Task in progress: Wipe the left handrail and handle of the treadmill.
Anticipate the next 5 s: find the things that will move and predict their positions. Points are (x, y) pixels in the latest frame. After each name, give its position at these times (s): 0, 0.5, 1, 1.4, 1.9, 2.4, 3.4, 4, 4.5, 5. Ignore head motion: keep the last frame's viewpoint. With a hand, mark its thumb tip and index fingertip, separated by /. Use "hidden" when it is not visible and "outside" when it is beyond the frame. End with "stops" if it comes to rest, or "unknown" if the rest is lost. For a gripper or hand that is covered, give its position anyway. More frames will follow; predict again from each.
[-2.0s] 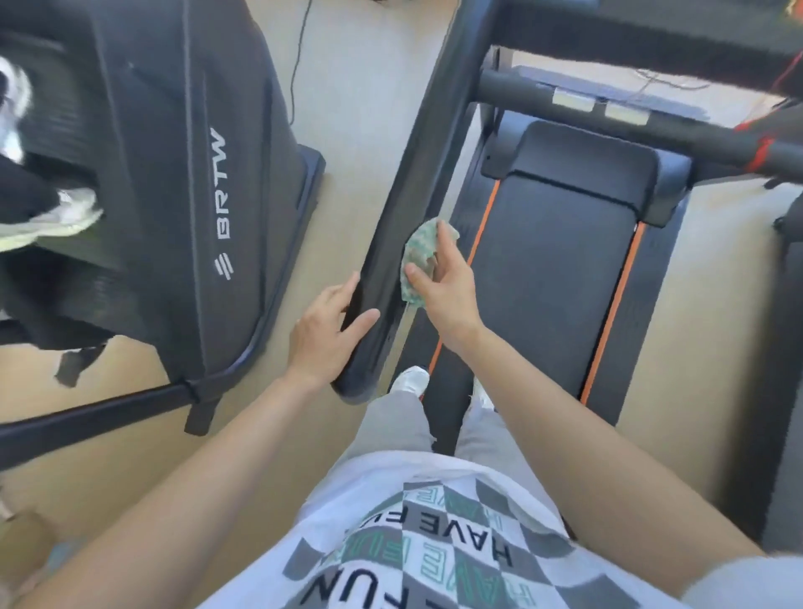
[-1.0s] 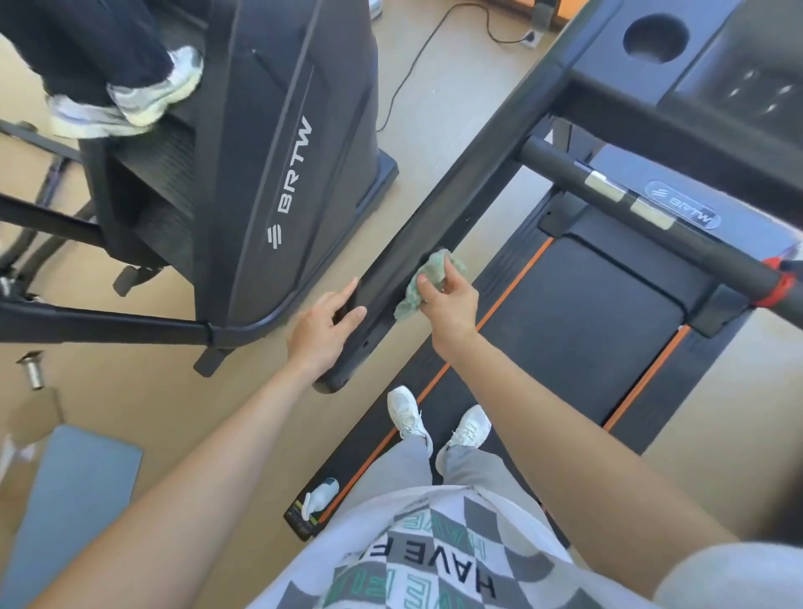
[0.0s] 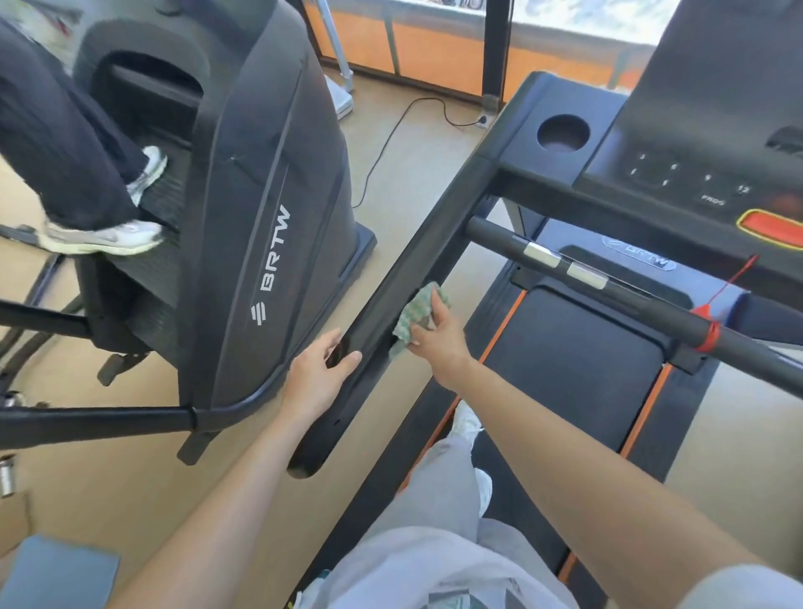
green cleaning cloth: (415, 314) (450, 269) (414, 321) (442, 269) (409, 320) (432, 285) (507, 244) (524, 246) (562, 260) (522, 242)
left hand: (356, 353)/(342, 328) (395, 298)/(372, 295) (394, 300)/(372, 293) (383, 313)/(367, 285) (382, 317)/(367, 290) (383, 318)/(368, 292) (434, 265)/(414, 239) stops
right hand: (409, 331)/(430, 289) (447, 276)/(459, 242) (419, 316)/(413, 317) (441, 266)/(449, 259) (411, 312)/(408, 321) (431, 282)/(426, 278) (520, 237)/(515, 222) (518, 267)/(536, 243) (556, 284)/(573, 256) (517, 267)/(532, 238)

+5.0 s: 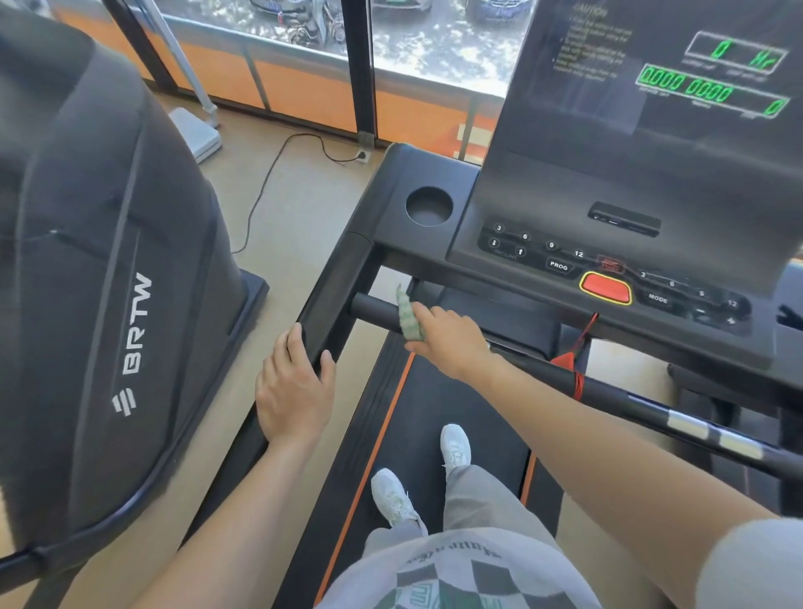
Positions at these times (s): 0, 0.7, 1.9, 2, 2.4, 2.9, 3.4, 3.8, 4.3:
green cleaning cloth: (408, 315) (471, 337) (448, 344) (430, 335) (441, 342) (527, 384) (518, 350) (534, 375) (548, 371)
left hand: (325, 358)/(293, 332) (324, 361)/(293, 331) (432, 338)/(444, 333) (410, 330)/(423, 323) (419, 328)/(436, 327) (521, 397)/(525, 392) (519, 337)/(525, 329) (545, 359)/(531, 358) (549, 353)/(531, 356)
right hand: (407, 342)/(417, 309) (466, 362)/(483, 338) (466, 339)/(451, 328) (447, 328)/(434, 319) (454, 328)/(437, 324) (548, 391)/(544, 384) (490, 382)/(483, 378) (527, 389)/(526, 379) (558, 382)/(545, 374)

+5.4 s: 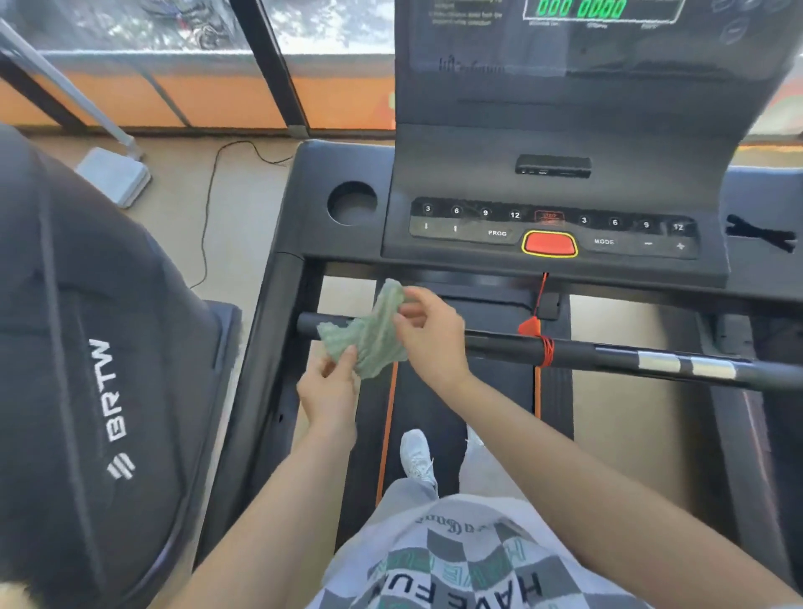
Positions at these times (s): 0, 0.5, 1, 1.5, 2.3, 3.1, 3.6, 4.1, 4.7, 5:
green cleaning cloth: (369, 334) (330, 336) (325, 330) (358, 312) (346, 323) (328, 350) (342, 353) (345, 354) (348, 354) (446, 369)
left hand: (351, 350)/(352, 351) (314, 346)/(316, 338) (314, 338)/(319, 335) (347, 353)/(358, 354) (325, 337)/(336, 327) (320, 343)/(323, 328) (331, 346)/(344, 338) (320, 340)/(342, 327) (321, 338)/(343, 332) (420, 347)/(443, 348)
right hand: (397, 318)/(395, 295) (345, 321)/(342, 314) (319, 313)/(310, 311) (378, 285)/(369, 279) (365, 339)/(350, 330) (394, 346)/(372, 314) (393, 347)/(371, 313) (397, 348)/(374, 312) (487, 360)/(473, 325) (488, 361)/(476, 325)

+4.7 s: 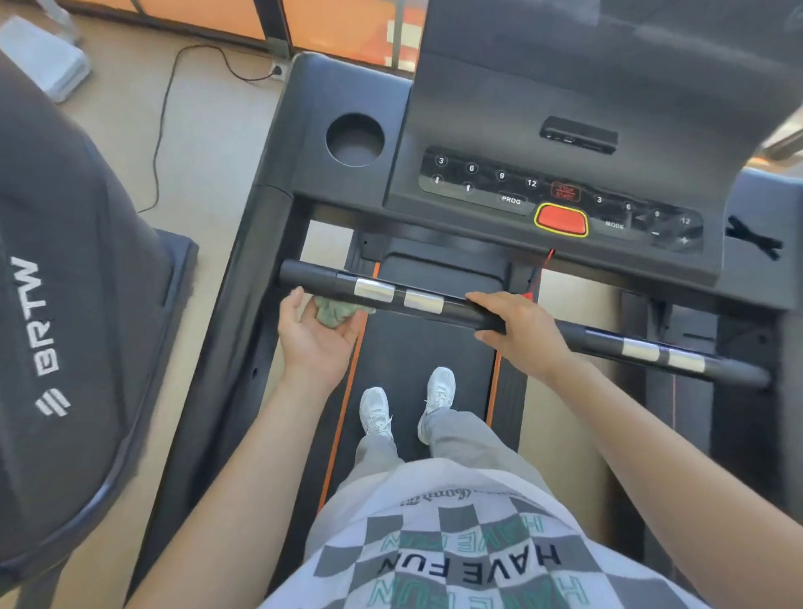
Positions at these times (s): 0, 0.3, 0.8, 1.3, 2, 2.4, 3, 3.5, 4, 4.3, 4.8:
green cleaning cloth: (336, 310) (441, 338) (425, 331) (477, 343) (598, 364) (690, 356) (600, 341) (596, 338) (712, 362) (653, 355) (731, 367)
left hand: (309, 289)/(333, 286) (416, 312)/(439, 315) (403, 304)/(418, 301) (462, 317)/(473, 319) (573, 352)/(590, 346) (574, 345)/(582, 329) (551, 344)/(563, 323) (546, 344)/(558, 323) (547, 346)/(557, 327) (549, 349)/(558, 329) (582, 347)/(580, 325)
right hand: (480, 332)/(470, 295) (480, 333)/(473, 295) (573, 344)/(585, 324) (593, 350)/(602, 335) (614, 389)/(625, 343) (688, 369)/(694, 345) (588, 362)/(589, 334) (585, 355)/(586, 330) (717, 378)/(718, 359) (644, 370)/(652, 347) (727, 382)/(742, 366)

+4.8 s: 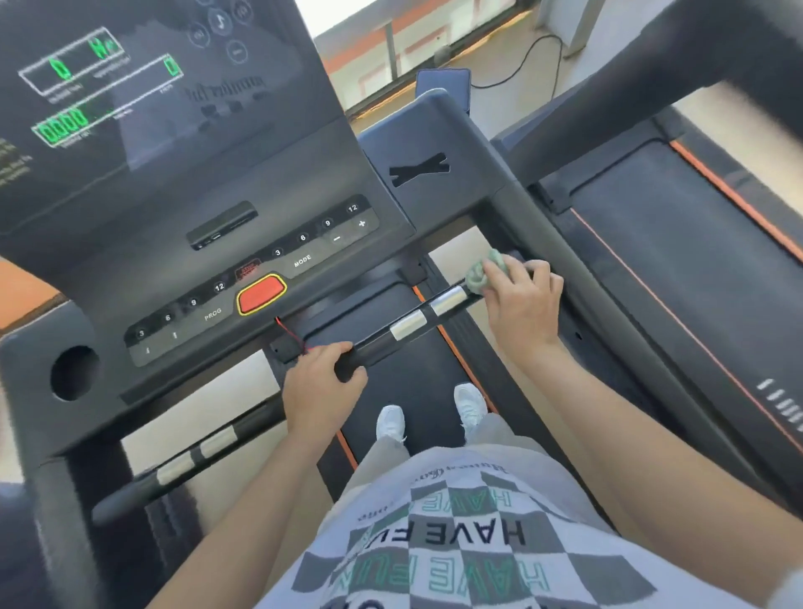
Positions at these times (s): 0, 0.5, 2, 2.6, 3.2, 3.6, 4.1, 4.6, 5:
green cleaning cloth: (484, 272) (444, 356) (461, 321) (493, 303) (484, 311) (490, 300) (488, 264) (423, 301) (407, 311)
left hand: (357, 367)/(350, 347) (350, 367)/(352, 352) (362, 363)/(355, 347) (397, 341)/(391, 328) (398, 338)/(392, 327) (398, 339)/(391, 325) (393, 343)/(392, 323) (375, 354)/(372, 331) (370, 359)/(364, 335)
right hand: (492, 286)/(491, 266) (450, 350)/(449, 344) (483, 296)/(457, 300) (521, 287)/(496, 283) (508, 299)/(489, 295) (497, 301)/(487, 290) (477, 301)/(487, 258) (453, 321)/(418, 300) (434, 345)/(404, 307)

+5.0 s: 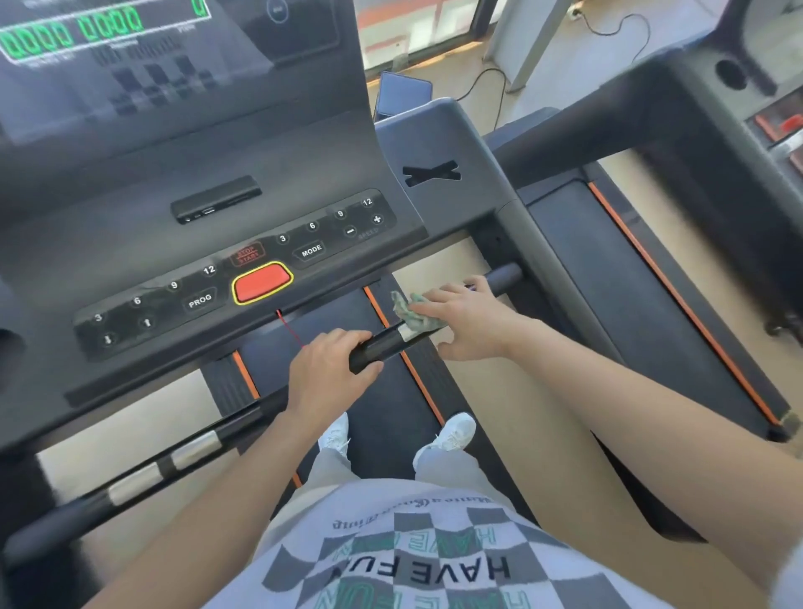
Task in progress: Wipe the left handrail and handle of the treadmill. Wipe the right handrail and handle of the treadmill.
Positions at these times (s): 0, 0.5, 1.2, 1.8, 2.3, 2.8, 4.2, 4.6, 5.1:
green cleaning cloth: (415, 313) (404, 320) (453, 287) (491, 279) (544, 260) (501, 145) (444, 108) (462, 177) (444, 172)
left hand: (378, 359)/(370, 334) (366, 366)/(354, 345) (362, 368)/(356, 342) (479, 316)/(475, 279) (535, 226)/(519, 236) (468, 157)/(459, 146) (440, 131)/(435, 107) (451, 217)/(436, 195) (440, 211)/(424, 190)
right hand: (443, 347)/(411, 308) (407, 351)/(403, 321) (455, 304)/(455, 294) (504, 288)/(493, 284) (561, 257)/(571, 271) (540, 173)/(539, 162) (457, 135)/(447, 109) (476, 224)/(466, 197) (457, 213)/(445, 193)

